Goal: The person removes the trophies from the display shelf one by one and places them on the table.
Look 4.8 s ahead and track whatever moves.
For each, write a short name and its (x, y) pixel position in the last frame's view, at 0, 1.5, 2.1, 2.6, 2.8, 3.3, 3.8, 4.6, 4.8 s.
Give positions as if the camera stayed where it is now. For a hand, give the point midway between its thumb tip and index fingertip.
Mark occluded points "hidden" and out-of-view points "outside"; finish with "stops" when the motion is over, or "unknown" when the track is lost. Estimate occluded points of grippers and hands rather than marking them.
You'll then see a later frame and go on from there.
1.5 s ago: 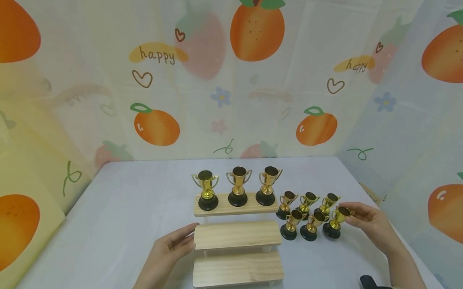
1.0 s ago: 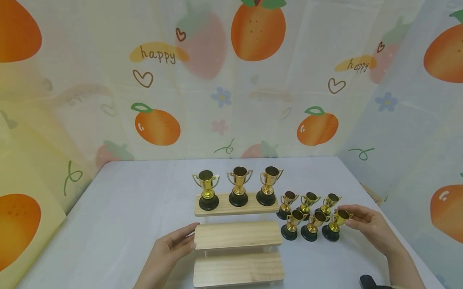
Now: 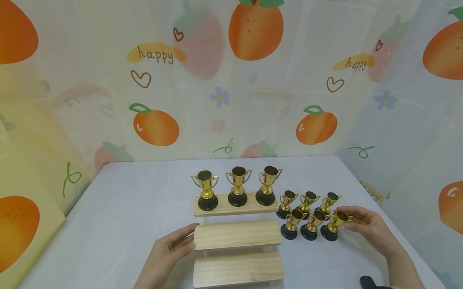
small gold trophy with black base: (268, 185) (268, 185) (268, 185) (268, 185) (268, 186) (267, 185) (268, 185) (273, 185) (277, 185)
right hand: (334, 215) (322, 190) (288, 173) (270, 171) (266, 173) (263, 173) (263, 173) (271, 172) (275, 172)

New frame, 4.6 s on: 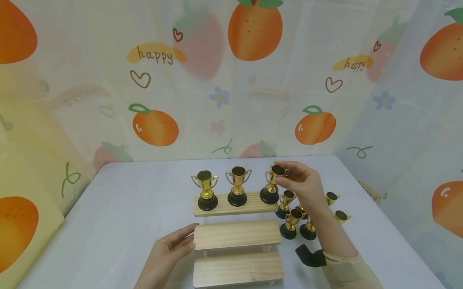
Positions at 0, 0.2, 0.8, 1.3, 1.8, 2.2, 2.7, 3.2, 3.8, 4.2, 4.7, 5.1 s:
small gold trophy with black base: (273, 185) (276, 184) (292, 188) (301, 194) (309, 208) (311, 218) (309, 230) (304, 237) (301, 242) (300, 243) (300, 248) (301, 248)
right hand: (270, 172) (275, 171) (292, 174) (301, 181) (309, 194) (311, 205) (308, 218) (302, 225) (297, 230) (297, 233) (295, 238) (297, 238)

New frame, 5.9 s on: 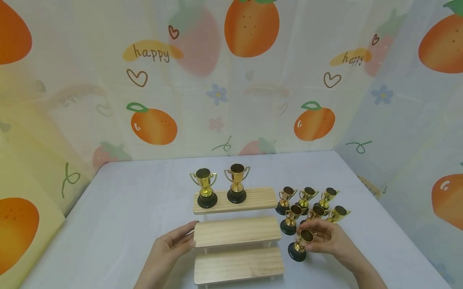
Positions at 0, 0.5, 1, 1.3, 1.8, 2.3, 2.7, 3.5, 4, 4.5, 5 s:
right hand: (298, 235) (299, 230) (297, 220) (292, 213) (280, 199) (265, 183) (253, 168) (234, 167) (232, 169) (232, 169) (237, 169)

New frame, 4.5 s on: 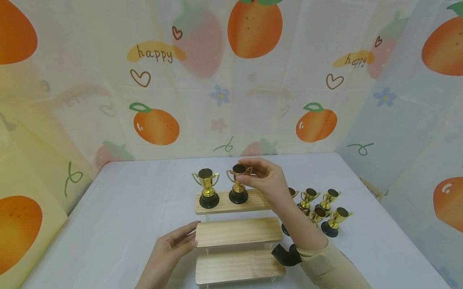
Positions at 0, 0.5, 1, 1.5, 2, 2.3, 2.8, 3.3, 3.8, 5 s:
small gold trophy with black base: (239, 184) (242, 184) (257, 181) (274, 181) (293, 184) (303, 189) (322, 200) (338, 210) (340, 225) (327, 242)
right hand: (234, 170) (239, 170) (255, 167) (274, 168) (293, 171) (303, 175) (323, 186) (343, 198) (343, 212) (326, 230)

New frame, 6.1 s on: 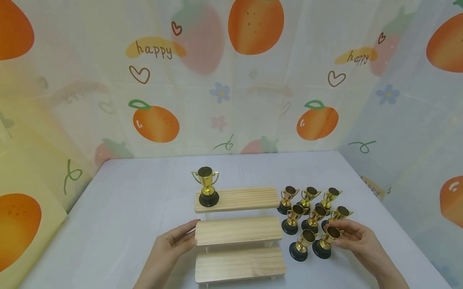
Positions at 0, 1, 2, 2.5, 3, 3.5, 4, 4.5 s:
right hand: (325, 230) (326, 230) (327, 211) (296, 205) (259, 188) (224, 176) (205, 171) (201, 173)

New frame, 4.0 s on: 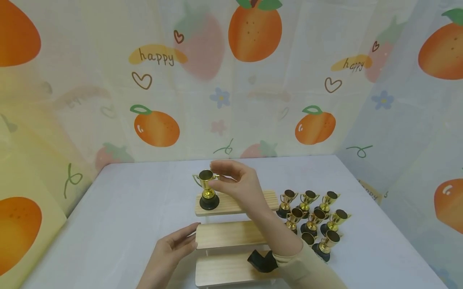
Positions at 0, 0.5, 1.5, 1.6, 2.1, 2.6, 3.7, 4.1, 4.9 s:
small gold trophy with black base: (208, 190) (208, 190) (210, 189) (212, 188) (228, 184) (247, 179) (292, 186) (305, 189) (338, 204)
right hand: (206, 173) (202, 175) (203, 175) (205, 174) (222, 169) (243, 165) (291, 171) (306, 175) (341, 193)

